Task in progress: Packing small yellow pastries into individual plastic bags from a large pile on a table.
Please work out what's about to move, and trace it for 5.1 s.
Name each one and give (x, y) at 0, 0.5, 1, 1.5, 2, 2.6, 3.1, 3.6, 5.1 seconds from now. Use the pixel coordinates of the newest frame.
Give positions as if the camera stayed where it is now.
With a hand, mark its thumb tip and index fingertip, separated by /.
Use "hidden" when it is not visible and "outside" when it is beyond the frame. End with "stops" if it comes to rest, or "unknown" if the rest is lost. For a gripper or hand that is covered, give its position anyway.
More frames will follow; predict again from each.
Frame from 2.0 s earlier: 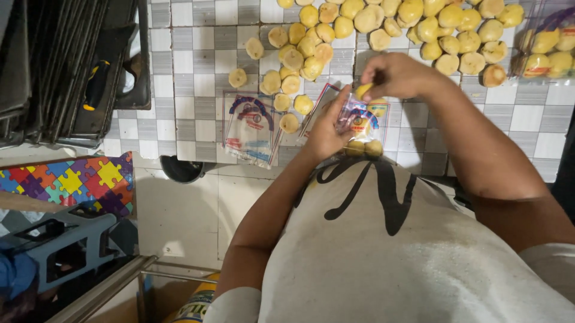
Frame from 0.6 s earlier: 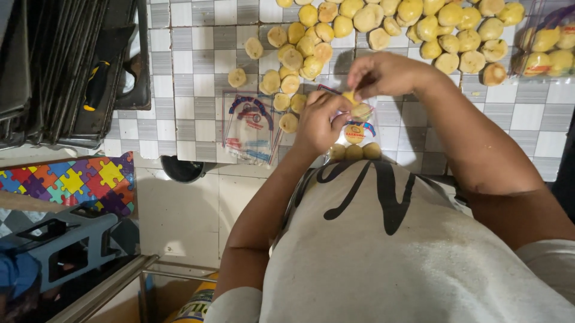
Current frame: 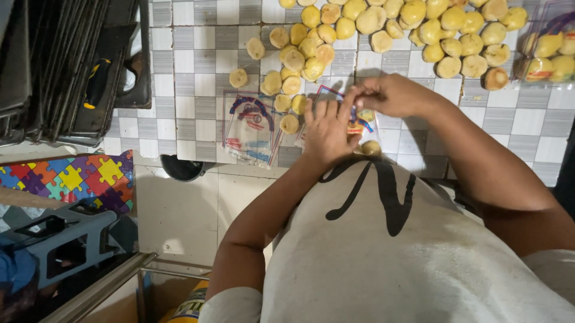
clear printed plastic bag: (361, 131) (353, 126) (351, 128) (355, 124) (354, 125) (357, 112) (369, 118) (372, 117) (541, 45)
left hand: (358, 136)/(351, 88) (348, 129)/(348, 91) (339, 114)/(345, 101) (338, 112)/(337, 105) (341, 108)/(336, 106) (346, 91)/(338, 74) (356, 137)/(362, 132) (358, 143)/(367, 126) outside/(562, 29)
right hand: (361, 109)/(355, 102) (356, 131)/(359, 104) (356, 122)/(361, 104) (362, 117)/(367, 104) (361, 104)/(367, 94) (358, 93)/(360, 99) (377, 141)/(362, 136) (381, 141)/(370, 120) outside

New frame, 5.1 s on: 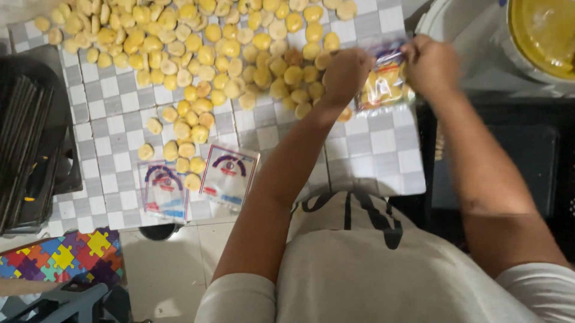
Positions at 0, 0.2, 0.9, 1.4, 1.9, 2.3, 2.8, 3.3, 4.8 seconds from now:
clear printed plastic bag: (228, 177) (228, 177) (228, 177) (232, 181) (237, 181) (242, 182) (251, 175) stops
stack of empty plastic bags: (228, 179) (228, 179) (228, 179) (223, 187) (220, 191) (237, 190) stops
small round yellow pastry: hidden hidden hidden hidden hidden hidden (241, 118) (241, 151) (234, 173)
small round yellow pastry: (247, 100) (247, 100) (247, 100) (247, 100) (247, 100) (247, 100) (247, 100) (247, 100) (230, 98)
left hand: (371, 57)/(362, 74) (374, 56)/(365, 74) (252, 131)/(243, 117) (230, 168)/(204, 146) (223, 161)/(214, 155) (222, 161)/(223, 153) (229, 153)/(234, 154) (234, 150)/(237, 149) (221, 150)/(234, 147)
right hand: (406, 48)/(413, 54) (401, 53)/(411, 23) (353, 95)/(366, 56) (256, 201)/(238, 179) (242, 185)/(248, 176) (251, 125)/(247, 115) (240, 125)/(237, 113) (243, 154)/(242, 146) (237, 104)/(231, 83)

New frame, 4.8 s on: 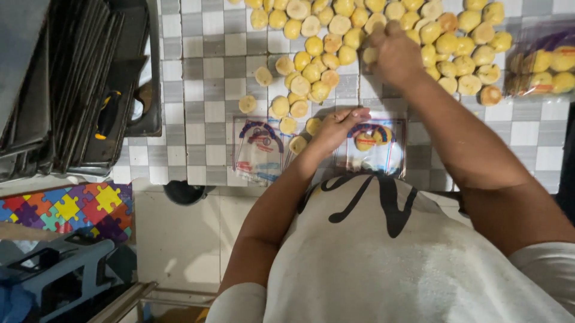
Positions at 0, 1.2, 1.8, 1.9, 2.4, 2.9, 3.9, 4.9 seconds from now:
clear printed plastic bag: (375, 146) (384, 100) (384, 121) (381, 124) (382, 123) (379, 130) (375, 130) (383, 116)
small round yellow pastry: hidden hidden hidden hidden (419, 60) (376, 111) (375, 123) hidden
left hand: (359, 112)/(369, 112) (360, 89)/(365, 60) (361, 124)/(361, 127) (363, 128)/(359, 134) (367, 119)/(368, 119) (365, 115)/(367, 115) (359, 112)/(368, 111) (370, 101)/(379, 95)
right hand: (374, 65)/(377, 38) (395, 96)/(382, 100) (395, 107)/(402, 99) (422, 82)/(425, 74) (425, 69)/(423, 55) (379, 116)/(375, 105) (393, 63)/(385, 49) (377, 122)/(374, 109)

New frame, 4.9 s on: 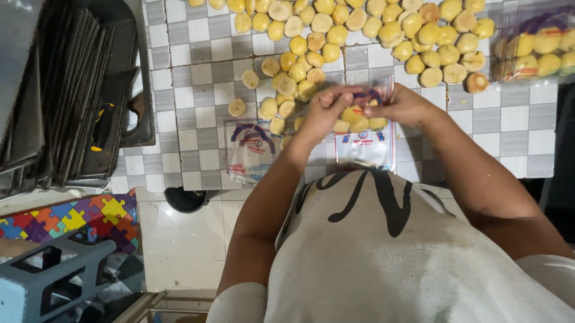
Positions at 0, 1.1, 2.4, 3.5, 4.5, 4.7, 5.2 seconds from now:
clear printed plastic bag: (365, 108) (373, 109) (370, 120) (369, 121) (365, 100) (364, 100) (366, 92)
small round yellow pastry: hidden (393, 30) (355, 98) hidden hidden hidden hidden
left hand: (352, 95)/(360, 88) (356, 112)/(355, 110) (360, 116)/(355, 109) (361, 118)/(352, 114) (347, 93)/(348, 89) (349, 93)/(349, 84) (360, 100)/(353, 82)
right hand: (362, 115)/(358, 102) (392, 27)/(397, 17) (359, 95)/(349, 88) (375, 83)/(367, 81) (361, 125)/(359, 87) (360, 122)/(362, 96) (359, 113)/(364, 86)

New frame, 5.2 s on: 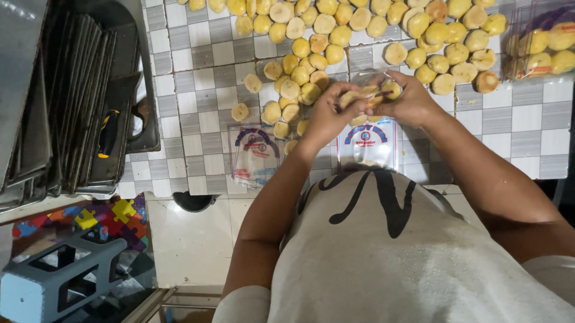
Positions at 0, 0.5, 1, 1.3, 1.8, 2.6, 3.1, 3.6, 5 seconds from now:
clear printed plastic bag: (370, 97) (374, 99) (368, 107) (366, 118) (364, 119) (366, 118) (365, 120) (366, 123) (361, 127)
small round yellow pastry: hidden hidden hidden hidden (393, 57) (396, 75) (350, 95) hidden hidden
left hand: (364, 106)/(357, 87) (355, 90)/(355, 84) (359, 102)/(346, 86) (356, 102)/(356, 95) (355, 119)/(354, 90) (349, 110)/(346, 90) (354, 113)/(346, 88) (353, 114)/(348, 97) (355, 108)/(351, 101)
right hand: (363, 119)/(368, 91) (370, 114)/(373, 89) (367, 119)/(370, 102) (371, 111)/(374, 108) (395, 67)/(392, 55) (401, 73)/(390, 64) (357, 94)/(352, 87) (396, 81)/(388, 75) (348, 103)/(344, 101)

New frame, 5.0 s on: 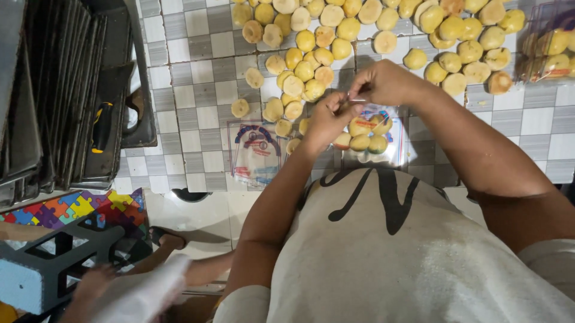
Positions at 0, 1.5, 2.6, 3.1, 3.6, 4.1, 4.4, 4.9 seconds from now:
left hand: (361, 109)/(358, 100) (352, 158)/(352, 142) (355, 130)/(367, 98) (365, 131)/(362, 112) (364, 125)/(362, 106) (344, 126)/(350, 115) (340, 123)/(351, 113) (354, 127)/(350, 111)
right hand: (355, 103)/(350, 100) (355, 139)/(353, 107) (366, 136)/(369, 116) (379, 130)/(380, 111) (376, 127)/(382, 112) (360, 132)/(363, 113) (367, 127)/(366, 117) (365, 130)/(370, 111)

